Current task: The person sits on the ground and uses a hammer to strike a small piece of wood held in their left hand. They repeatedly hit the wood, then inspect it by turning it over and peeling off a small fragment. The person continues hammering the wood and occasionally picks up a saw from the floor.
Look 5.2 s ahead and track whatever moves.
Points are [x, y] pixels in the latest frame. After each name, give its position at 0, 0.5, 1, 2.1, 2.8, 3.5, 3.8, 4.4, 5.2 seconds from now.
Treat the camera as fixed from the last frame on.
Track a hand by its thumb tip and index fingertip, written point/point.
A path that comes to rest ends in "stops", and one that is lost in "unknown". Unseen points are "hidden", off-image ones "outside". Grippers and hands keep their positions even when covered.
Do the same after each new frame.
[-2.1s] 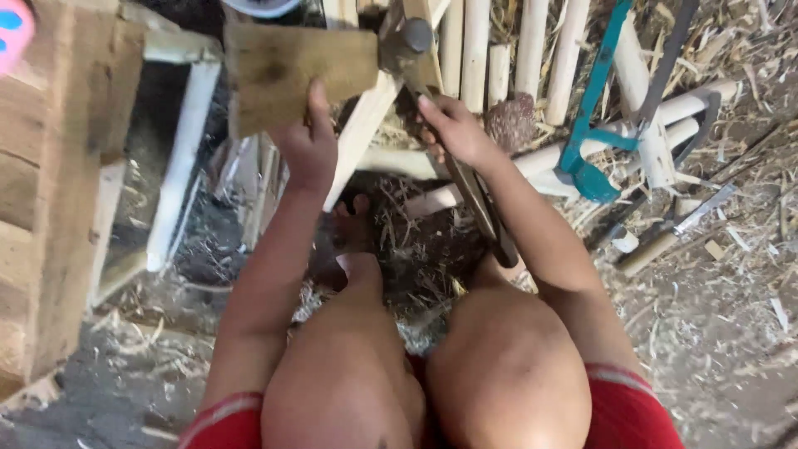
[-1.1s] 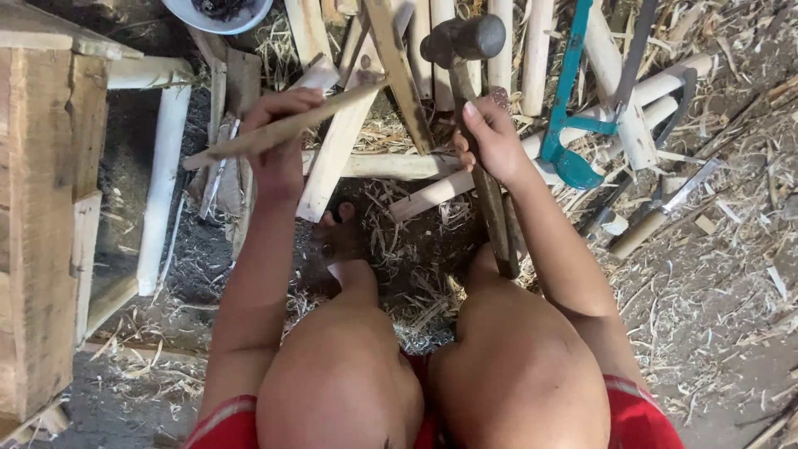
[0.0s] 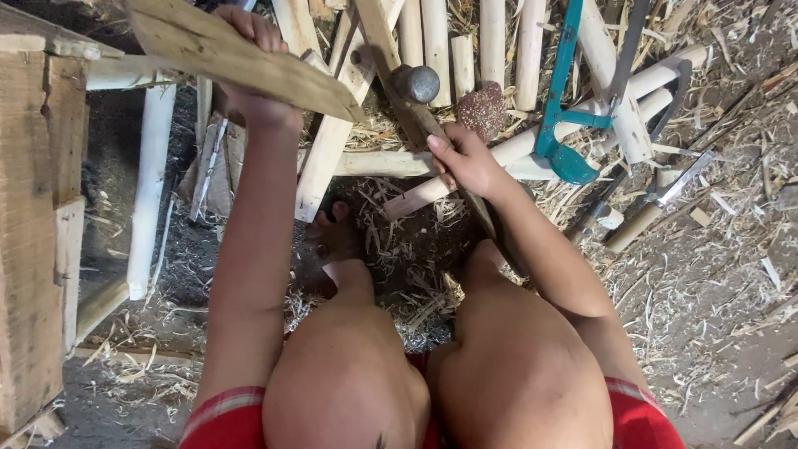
flat brown wooden plank: [243, 60] [260, 65] [259, 29] [369, 98] [389, 102] [330, 90] [335, 89] [358, 101] [395, 112]
hammer with wooden handle: [451, 156] [445, 157] [454, 158] [464, 160] [469, 159] [487, 170] [488, 192] [472, 197] [469, 179]
left hand: [214, 37]/[248, 42] [277, 46]/[276, 44] [224, 40]/[205, 23] [325, 23]/[340, 24] [414, 170]/[386, 145] [302, 126]/[315, 127] [311, 73]/[308, 106] [336, 27]/[353, 45] [402, 170]/[392, 49]
right hand: [430, 140]/[435, 155] [424, 143]/[431, 158] [436, 144]/[440, 159] [435, 171]/[444, 158] [443, 165]/[449, 150] [465, 174]/[467, 165] [463, 199]/[466, 185] [443, 198]/[444, 190] [435, 169]/[438, 165]

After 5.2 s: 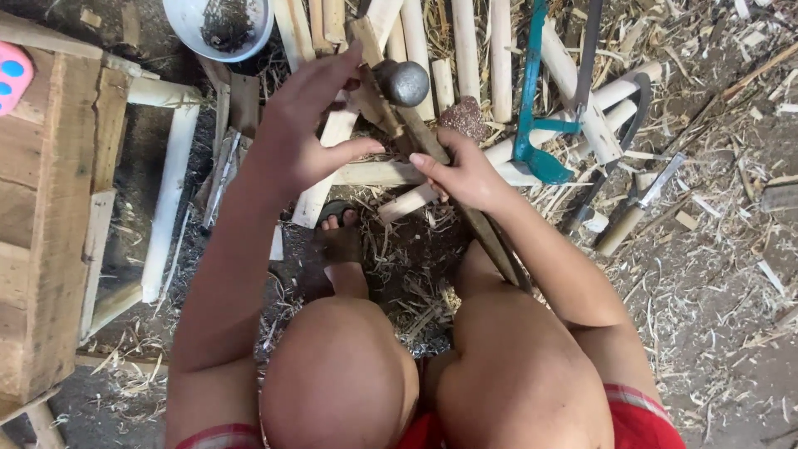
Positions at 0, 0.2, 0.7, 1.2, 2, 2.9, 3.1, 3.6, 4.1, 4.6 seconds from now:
flat brown wooden plank: [368, 97] [370, 101] [350, 93] [342, 91] [320, 97] [321, 81] [318, 54] [336, 55] [355, 62] [365, 62]
hammer with wooden handle: [446, 168] [443, 166] [464, 164] [446, 175] [459, 155] [447, 165] [459, 162] [454, 169] [474, 142] [449, 157]
left hand: [380, 151]/[358, 42] [399, 149]/[363, 36] [376, 149]/[338, 45] [368, 151]/[328, 43] [326, 145]/[265, 50] [332, 127]/[275, 26] [346, 58]/[288, 28] [288, 15]/[279, 49] [326, 38]/[331, 71] [321, 42]/[330, 77]
right hand: [415, 160]/[419, 160] [413, 160]/[419, 159] [434, 157]/[437, 156] [424, 171]/[433, 183] [437, 146]/[442, 160] [428, 159]/[434, 170] [441, 157]/[439, 162] [438, 162]/[439, 171] [445, 134]/[444, 142] [423, 141]/[426, 152]

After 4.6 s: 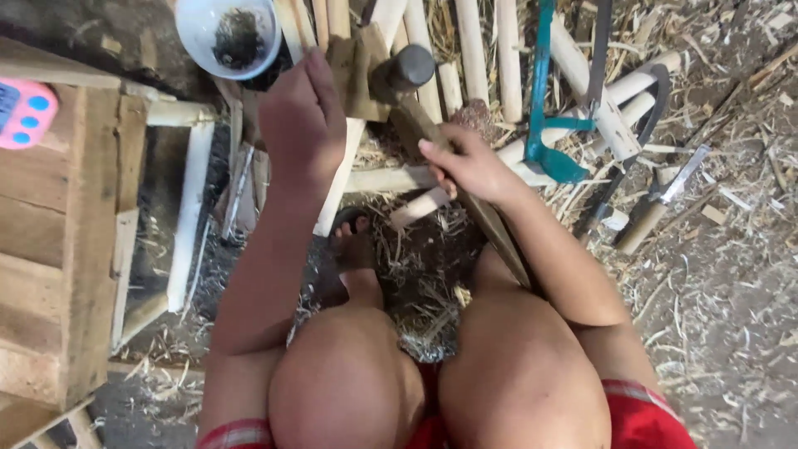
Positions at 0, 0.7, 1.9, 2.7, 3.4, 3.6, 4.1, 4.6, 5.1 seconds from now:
flat brown wooden plank: [362, 75] [362, 86] [423, 172] [479, 154] [469, 173] [472, 172] [456, 190] [448, 182] [448, 184]
hammer with wooden handle: [451, 162] [488, 156] [505, 208] stops
left hand: [319, 58]/[329, 90] [316, 62]/[316, 92] [279, 130]/[309, 174] [405, 148]/[397, 117] [411, 153]/[398, 151] [414, 168]/[400, 168] [422, 185]/[391, 185] [452, 220]/[402, 152] [450, 197]/[403, 154]
right hand: [425, 148]/[428, 158] [463, 147]/[468, 143] [576, 126]/[537, 126] [475, 170]/[460, 204] [487, 159]/[456, 223] [492, 153]/[459, 225] [438, 198]/[416, 141] [461, 178]/[454, 205] [465, 174]/[459, 202]

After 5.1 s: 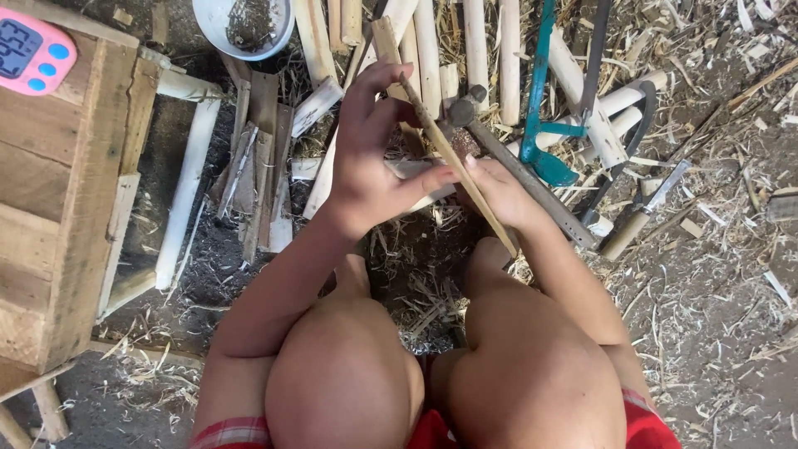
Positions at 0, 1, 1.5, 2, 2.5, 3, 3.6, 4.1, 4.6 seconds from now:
flat brown wooden plank: [458, 165] [546, 122] [495, 155] [474, 161] [466, 166] [467, 170] [475, 164] [483, 169] [475, 172]
left hand: [466, 167]/[423, 123] [421, 130]/[402, 118] [468, 134]/[459, 108] [451, 129]/[444, 114] [448, 146]/[437, 82] [444, 143]/[448, 97] [444, 145]/[444, 80] [476, 145]/[461, 108] [459, 143]/[454, 109]
right hand: [472, 161]/[464, 190] [516, 149]/[513, 171] [496, 147]/[481, 165] [494, 159]/[488, 193] [484, 167]/[479, 195] [483, 167]/[476, 194] [481, 166]/[475, 197] [460, 159]/[445, 137] [473, 156]/[457, 183]

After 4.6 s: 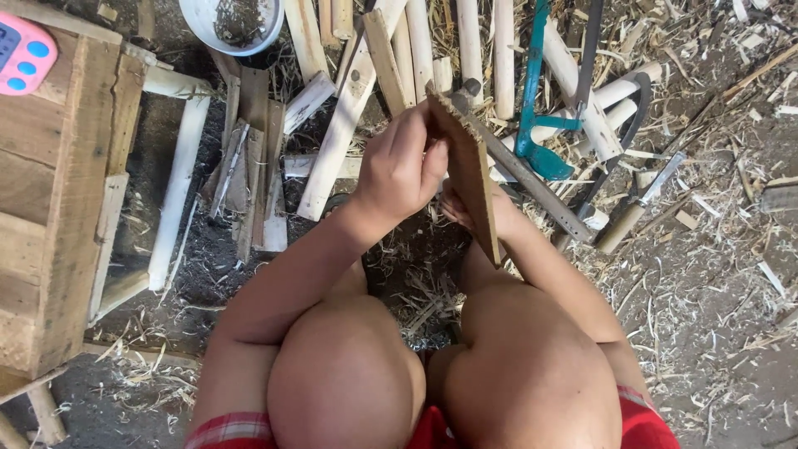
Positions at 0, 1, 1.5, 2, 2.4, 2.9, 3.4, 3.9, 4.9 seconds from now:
flat brown wooden plank: [468, 168] [472, 161] [448, 166] [454, 166] [476, 150] [447, 141] [459, 150] [462, 152] [419, 120]
left hand: [447, 140]/[443, 106] [457, 138]/[454, 82] [425, 217]/[462, 96] [442, 231]/[483, 129] [453, 226]/[494, 129] [438, 165]/[484, 99] [448, 174]/[483, 121] [454, 181]/[482, 128] [411, 148]/[433, 73]
right hand: [466, 153]/[450, 180] [473, 164]/[459, 174] [475, 155]/[484, 134] [477, 154]/[473, 145] [495, 145]/[494, 138] [524, 107]/[519, 107] [490, 117]/[487, 115] [490, 123]/[488, 120] [523, 118]/[530, 115]

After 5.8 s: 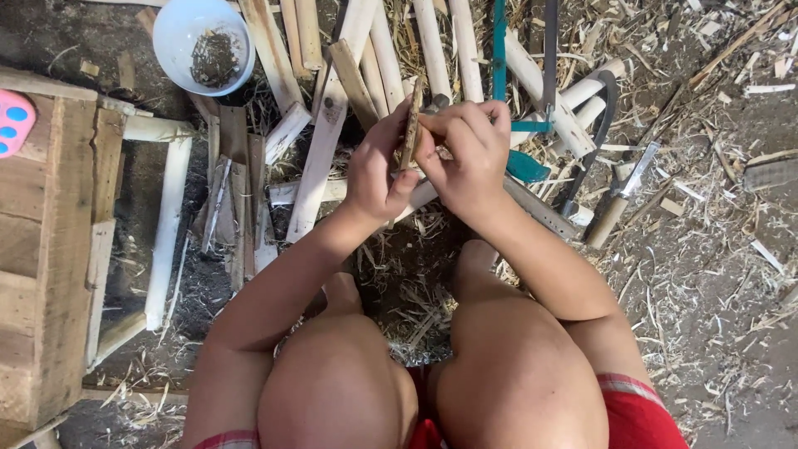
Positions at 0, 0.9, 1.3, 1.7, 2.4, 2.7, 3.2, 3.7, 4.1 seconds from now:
flat brown wooden plank: [409, 131] [358, 129] [396, 139] [403, 132] [424, 155] [378, 165] [338, 139] [294, 121] [296, 109]
hammer with wooden handle: [521, 196] [521, 196] [521, 196] [521, 196] [521, 196] [521, 196] [521, 196] [475, 155] [455, 151]
left hand: [412, 177]/[407, 98] [347, 129]/[369, 90] [403, 169]/[411, 123] [410, 170]/[399, 104] [429, 190]/[407, 137] [427, 185]/[413, 144] [328, 131]/[325, 134] [297, 118]/[278, 107] [292, 109]/[282, 103]
right hand: [421, 121]/[418, 116] [441, 114]/[437, 111] [407, 120]/[404, 105] [412, 120]/[416, 122] [475, 130]/[454, 122] [458, 155]/[451, 155] [427, 182]/[421, 187] [454, 167]/[460, 138] [454, 168]/[462, 143]

